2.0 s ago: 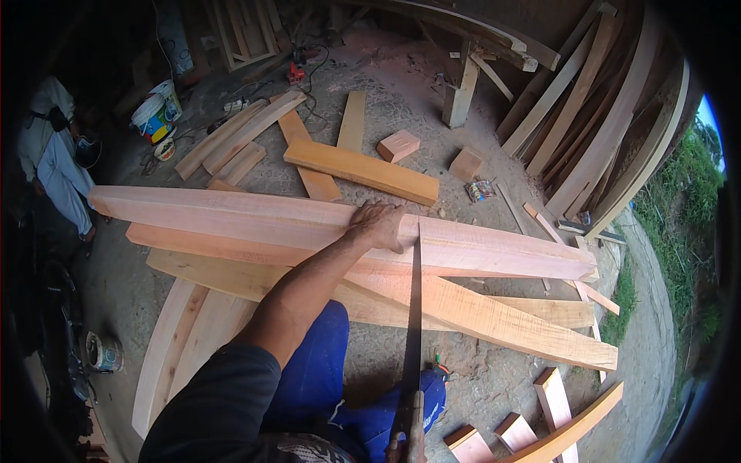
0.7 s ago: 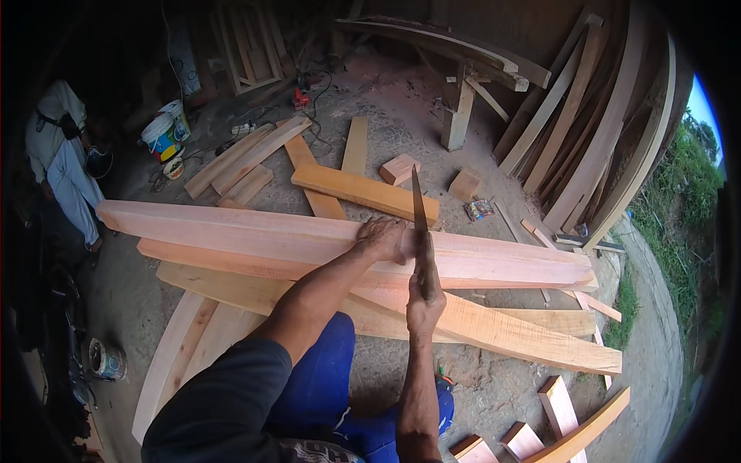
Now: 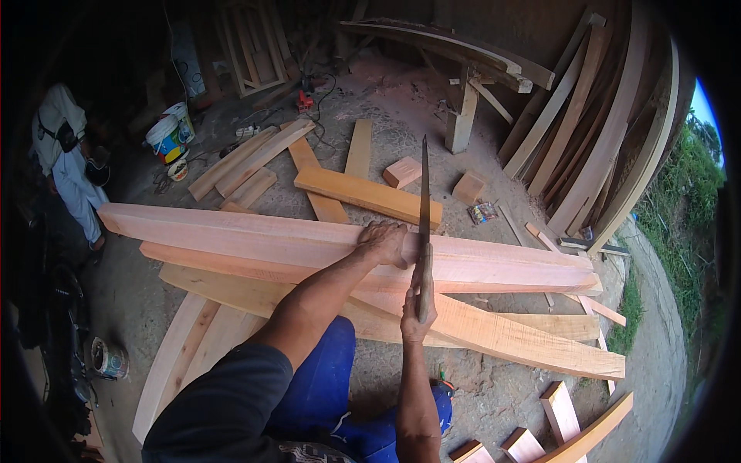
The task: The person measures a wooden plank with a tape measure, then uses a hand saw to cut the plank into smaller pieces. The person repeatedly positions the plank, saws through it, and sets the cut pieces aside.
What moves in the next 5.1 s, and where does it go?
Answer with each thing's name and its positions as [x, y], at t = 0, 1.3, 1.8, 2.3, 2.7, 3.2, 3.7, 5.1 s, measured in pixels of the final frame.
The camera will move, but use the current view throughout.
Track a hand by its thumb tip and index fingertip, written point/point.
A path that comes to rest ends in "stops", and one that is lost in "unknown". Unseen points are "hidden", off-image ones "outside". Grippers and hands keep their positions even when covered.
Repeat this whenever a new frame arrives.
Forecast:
hand saw: [425, 231] [426, 250] [425, 242] [424, 241] [426, 330] [420, 361] [422, 332] [519, 430]
long pale pink tapered plank: [359, 250] [358, 250] [356, 250] [356, 250] [358, 251] [356, 249] [355, 248] [392, 254]
right hand: [409, 287]/[427, 271] [419, 292]/[428, 280] [414, 294]/[427, 278] [413, 305]/[426, 290] [422, 383]/[438, 357] [406, 415]/[425, 393] [407, 397]/[425, 375] outside/[490, 459]

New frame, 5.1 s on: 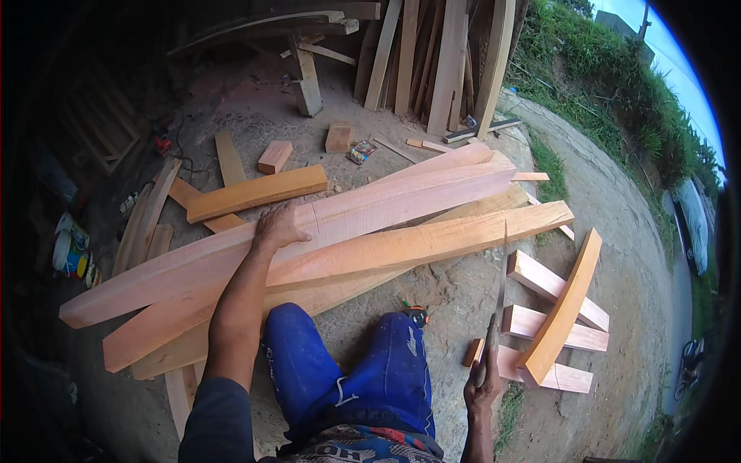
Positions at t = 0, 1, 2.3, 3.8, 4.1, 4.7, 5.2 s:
hand saw: [499, 307] [473, 308] stops
long pale pink tapered plank: [295, 228] [270, 249] [275, 261] [261, 250] [262, 256] [244, 260] [256, 245]
left hand: [306, 242]/[292, 208] [268, 270]/[252, 242] [266, 291]/[249, 254] [235, 261]/[209, 262] [243, 282]/[210, 265] [222, 288]/[195, 264] [219, 276]/[197, 256]
right hand: [477, 362]/[494, 345] [426, 290]/[441, 272] [365, 238]/[378, 238] [308, 266]/[307, 240] [338, 231]/[330, 184] [341, 235]/[337, 196] [334, 229]/[332, 186]

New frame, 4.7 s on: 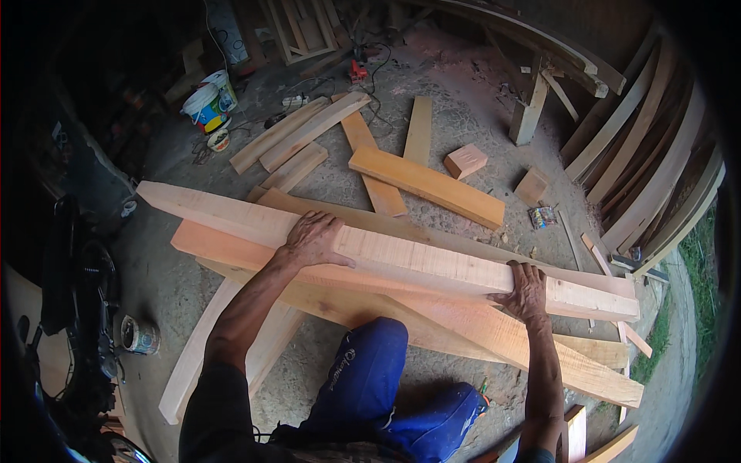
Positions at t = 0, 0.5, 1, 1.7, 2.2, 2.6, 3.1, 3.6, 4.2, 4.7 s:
hand saw: [509, 453] [509, 453] [509, 453] [509, 453] [512, 448] [511, 447] outside [534, 421] [505, 395] [484, 408]
long pale pink tapered plank: [388, 257] [409, 251] [434, 262] [447, 263] [464, 271] [458, 273] [436, 263] stops
left hand: [348, 267]/[336, 224] [353, 253]/[343, 216] [357, 263]/[346, 225] [412, 269]/[405, 226] [493, 294]/[496, 253] [471, 298]/[471, 260] [490, 282]/[486, 245] [497, 270]/[486, 235] stops
right hand: [488, 300]/[510, 261] [487, 291]/[513, 250] [502, 303]/[522, 273] [520, 356]/[545, 341] outside outside outside [489, 448]/[513, 432] [463, 405]/[491, 392] [442, 441]/[469, 429]

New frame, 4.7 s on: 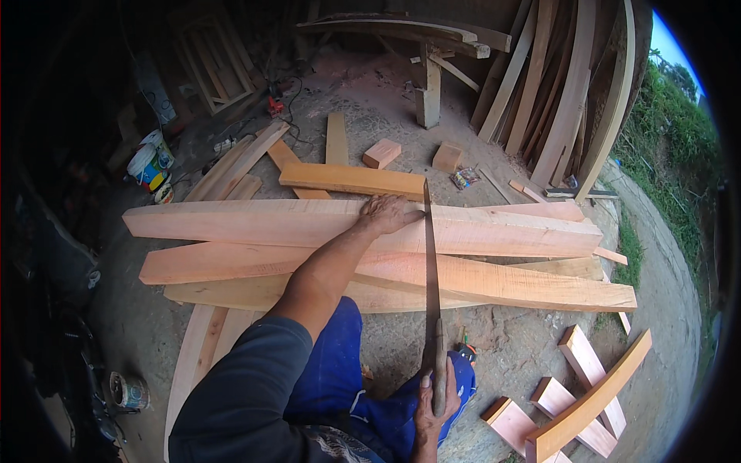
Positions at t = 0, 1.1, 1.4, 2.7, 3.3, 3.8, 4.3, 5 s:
hand saw: [433, 301] [431, 222] [428, 271] [431, 218] [428, 267] [429, 233] [430, 219] [424, 317]
left hand: [422, 219]/[404, 197] [402, 238]/[399, 203] stops
right hand: [425, 375]/[448, 357] [425, 273]/[444, 259] [422, 340]/[446, 321] [421, 284]/[441, 266] [422, 337]/[441, 317] [422, 304]/[441, 283] [422, 286]/[440, 264] [414, 393]/[435, 370]

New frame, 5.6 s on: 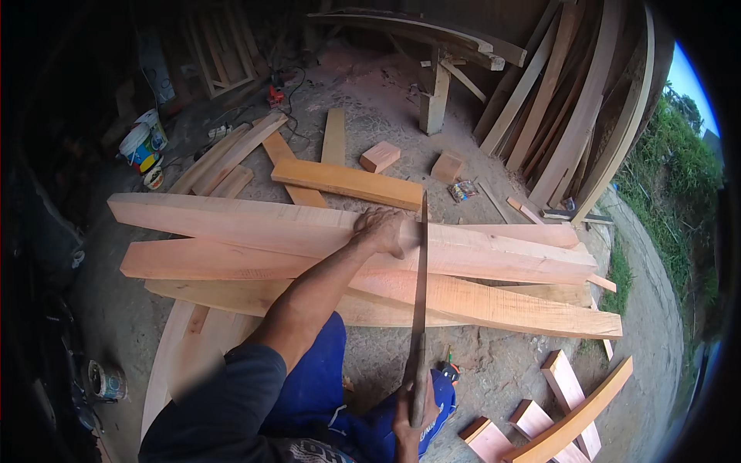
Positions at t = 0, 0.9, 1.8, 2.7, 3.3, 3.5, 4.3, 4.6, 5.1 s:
hand saw: [419, 313] [418, 326] [429, 230] [421, 306] [428, 250] [426, 264] [421, 308] [421, 293] [423, 274]
right hand: [411, 370]/[429, 348] [402, 392]/[421, 371] [419, 283]/[426, 271] [410, 358]/[428, 334] [412, 312]/[430, 288] [408, 339]/[422, 321] [409, 366]/[423, 343] [407, 361]/[424, 338] [408, 345]/[425, 326]

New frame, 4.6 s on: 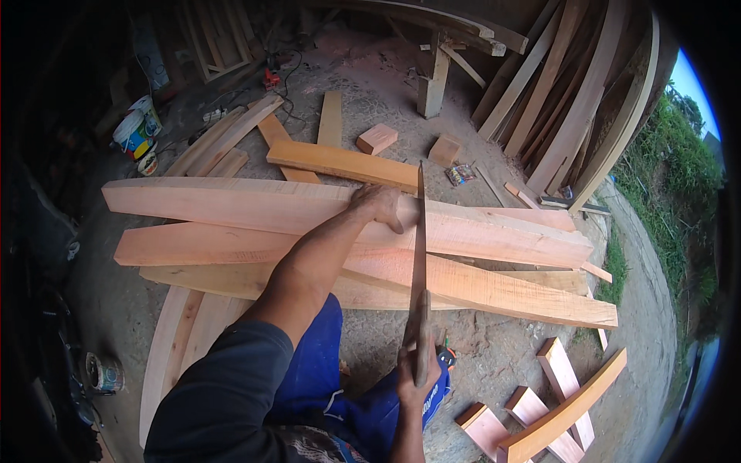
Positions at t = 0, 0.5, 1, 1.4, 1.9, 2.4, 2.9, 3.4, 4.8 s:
hand saw: [419, 275] [421, 255] [424, 232] [425, 215] [426, 230] [420, 256] [417, 277] [410, 310] [419, 263]
right hand: [405, 344]/[422, 321] [406, 328]/[422, 309] [408, 303]/[424, 280] [411, 280]/[425, 260] [410, 293]/[425, 270] [407, 315]/[424, 293] [406, 333]/[416, 317] [398, 374]/[416, 351] [403, 334]/[420, 313]

